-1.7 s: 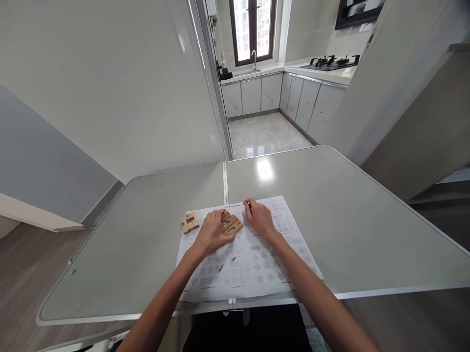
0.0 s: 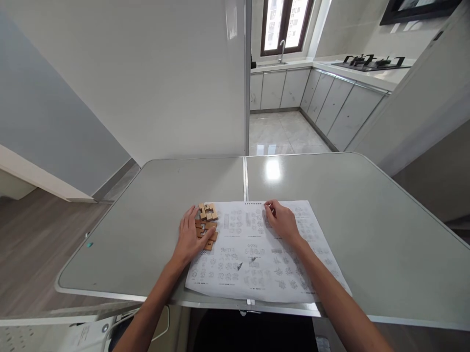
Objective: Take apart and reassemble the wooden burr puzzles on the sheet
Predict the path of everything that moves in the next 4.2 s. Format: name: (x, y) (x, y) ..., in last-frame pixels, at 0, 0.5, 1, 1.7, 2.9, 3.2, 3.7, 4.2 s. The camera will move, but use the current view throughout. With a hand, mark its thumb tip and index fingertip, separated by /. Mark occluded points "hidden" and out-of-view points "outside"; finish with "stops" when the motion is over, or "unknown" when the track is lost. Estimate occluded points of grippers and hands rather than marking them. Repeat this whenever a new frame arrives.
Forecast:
brown wooden slat with oval slot: (206, 244) (203, 235) stops
left hand: (212, 226)/(200, 207) (216, 218)/(206, 199) (213, 209)/(206, 196) (196, 204)/(196, 202) (198, 204)/(199, 201) (205, 204)/(202, 197) (220, 219)/(217, 201) (219, 215)/(220, 201)

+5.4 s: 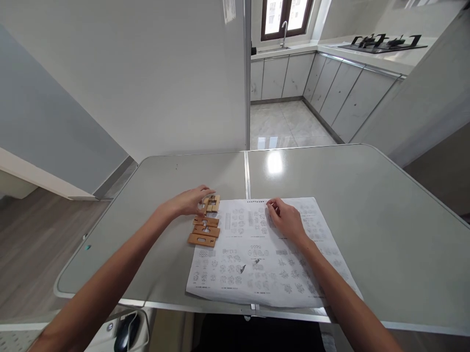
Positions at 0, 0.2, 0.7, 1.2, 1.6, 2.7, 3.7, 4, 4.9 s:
pale notched wooden key bar: (217, 202) (217, 202) (221, 202) (273, 234) (281, 235) stops
pale notched wooden block: (206, 204) (206, 203) (212, 202) (263, 237) (265, 238) (261, 250) (252, 251) (258, 245) (258, 231)
pale notched wooden block: (211, 205) (211, 205) (216, 204) (268, 238) (271, 238) (268, 251) (291, 248) (294, 244) (298, 238)
left hand: (205, 216)/(217, 195) (211, 216)/(218, 194) (221, 214)/(222, 195) (275, 249)/(272, 225) (277, 259)/(277, 228) (252, 233)/(277, 248) (247, 227)/(258, 259) (257, 231)/(267, 247) (256, 230)/(257, 232)
right hand: (270, 205)/(267, 208) (270, 205)/(267, 208) (269, 205)/(267, 209) (277, 226)/(273, 221) (280, 249)/(274, 221) (271, 262)/(265, 234) (296, 262)/(282, 230) (309, 243)/(278, 234) (314, 236)/(291, 231)

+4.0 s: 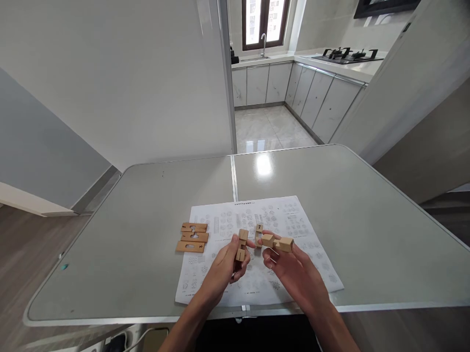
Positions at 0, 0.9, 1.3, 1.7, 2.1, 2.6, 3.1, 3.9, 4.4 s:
pale notched wooden key bar: (258, 237) (258, 237) (258, 237) (258, 237) (258, 237) (253, 235) (234, 235) (231, 239) (233, 239)
pale notched wooden block: (242, 246) (243, 232) (247, 232) (238, 232) stops
pale notched wooden block: (278, 242) (282, 237) (285, 238) (273, 238) (250, 235) (233, 232) (236, 233) (237, 239) (236, 240)
left hand: (243, 234)/(255, 248) (243, 232)/(245, 234) (243, 228)/(244, 231) (259, 242)/(258, 229) (252, 241)/(252, 234) (236, 240)/(233, 228) (241, 242)/(235, 231) (241, 249)/(239, 240) (239, 251)/(236, 241)
right hand: (292, 240)/(264, 234) (296, 233)/(276, 230) (298, 234)/(282, 233) (287, 232)/(271, 234) (274, 235)/(260, 235) (253, 244)/(254, 239) (250, 246)/(247, 236) (249, 244)/(253, 248) (249, 238)/(244, 227)

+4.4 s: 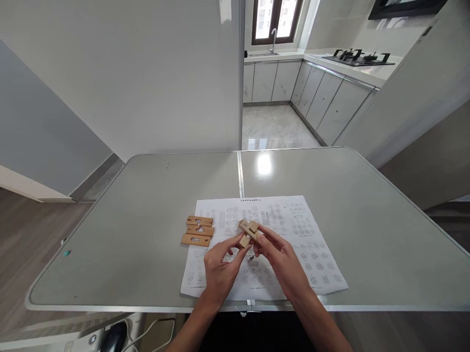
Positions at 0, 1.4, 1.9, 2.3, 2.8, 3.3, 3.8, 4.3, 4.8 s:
pale notched wooden key bar: (251, 232) (259, 246) (270, 231) (257, 220) (251, 216) (244, 235) (236, 234) (225, 232) (224, 238)
pale notched wooden block: (242, 225) (242, 225) (250, 227) (255, 221) (250, 222) (247, 232) (239, 236) (226, 235) (225, 242)
pale notched wooden block: (249, 234) (245, 250) (244, 253) (244, 253) (244, 253) (244, 253) (244, 253) (242, 245) (242, 251)
left hand: (247, 246)/(244, 235) (256, 269)/(250, 240) (243, 230)/(248, 220) (251, 228)/(243, 226) (249, 231)/(243, 228) (252, 255)/(252, 221) (250, 251)/(239, 226) (242, 249)/(231, 226) (246, 260)/(235, 233)
right hand: (258, 233)/(252, 223) (271, 248)/(264, 241) (279, 237)/(273, 232) (261, 227)/(259, 227) (257, 220)/(250, 218) (251, 228)/(243, 237) (248, 228)/(246, 226) (246, 253)/(247, 240) (246, 246)/(244, 233)

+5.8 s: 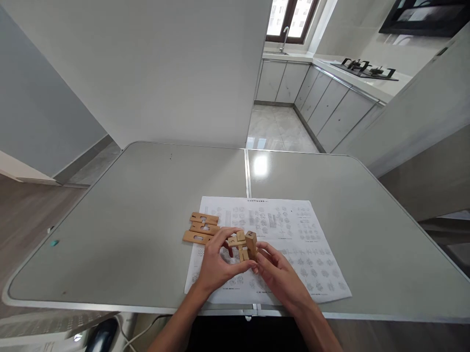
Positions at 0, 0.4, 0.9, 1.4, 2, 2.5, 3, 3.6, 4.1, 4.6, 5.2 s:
pale notched wooden key bar: (236, 241) (243, 241) (243, 242) (245, 249) (248, 249) (251, 256) (260, 250) (307, 208) stops
pale notched wooden block: (242, 245) (245, 247) (245, 248) (249, 254) (250, 255) (252, 255) (261, 250) (308, 208) (307, 205) stops
pale notched wooden block: (251, 245) (262, 250) (258, 250) (254, 248) (250, 251) (251, 258) (261, 251) (307, 209) stops
left hand: (254, 261)/(242, 234) (259, 261)/(244, 234) (258, 261)/(244, 233) (256, 262)/(252, 241) (264, 273)/(252, 240) (265, 278)/(255, 241) (265, 279)/(253, 233) (256, 262)/(258, 246) (255, 260)/(259, 249) (253, 258)/(259, 252) (204, 241)/(203, 212)
right hand: (260, 254)/(252, 248) (261, 251)/(254, 248) (266, 243)/(248, 239) (255, 255)/(253, 240) (261, 254)/(253, 241) (264, 251)/(252, 253) (274, 245)/(262, 245) (317, 208)/(312, 214) (318, 207)/(314, 211) (292, 258)/(287, 264) (287, 261)/(282, 264)

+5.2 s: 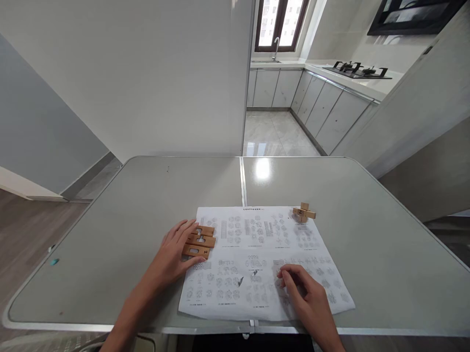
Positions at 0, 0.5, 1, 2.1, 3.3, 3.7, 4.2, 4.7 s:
brown wooden slat with side notch: (203, 231) (216, 232) (251, 238) (240, 233) (240, 233) (238, 233) (247, 243) (246, 244)
brown wooden slat with notched slot: (201, 241) (215, 243) (251, 250) (253, 248) (253, 248) (253, 248) (253, 248) hidden
brown wooden slat with oval slot: (195, 251) (211, 256) (249, 262) (251, 265) (248, 268) (254, 259) (261, 236) (257, 236)
left hand: (201, 254)/(199, 224) (216, 260)/(213, 231) (254, 271)/(248, 236) (236, 235)/(236, 241) (230, 236)/(236, 236) (227, 238)/(234, 237) (234, 245)/(240, 244) (235, 245)/(240, 244)
right hand: (284, 273)/(280, 276) (284, 272)/(280, 275) (285, 271)/(280, 275) (274, 258)/(267, 250) (257, 271)/(254, 265) (259, 262)/(258, 266) (263, 245)/(255, 236) (259, 251)/(255, 225)

